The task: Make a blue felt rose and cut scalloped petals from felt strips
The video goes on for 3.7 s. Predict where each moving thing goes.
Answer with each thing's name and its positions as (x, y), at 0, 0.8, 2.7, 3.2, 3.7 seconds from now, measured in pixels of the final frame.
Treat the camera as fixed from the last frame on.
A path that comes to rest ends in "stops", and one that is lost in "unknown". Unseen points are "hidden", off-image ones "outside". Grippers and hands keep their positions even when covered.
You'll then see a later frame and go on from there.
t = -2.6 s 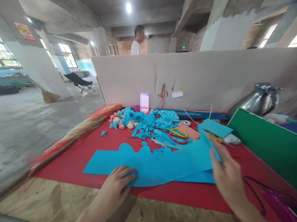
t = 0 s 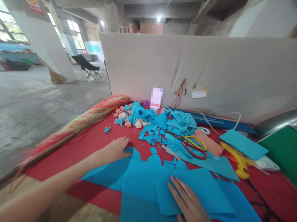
long blue felt strip: (169, 190) (169, 196) (194, 197) (165, 193) (156, 190)
round blue felt piece: (131, 154) (132, 159) (144, 207) (165, 186) (187, 164)

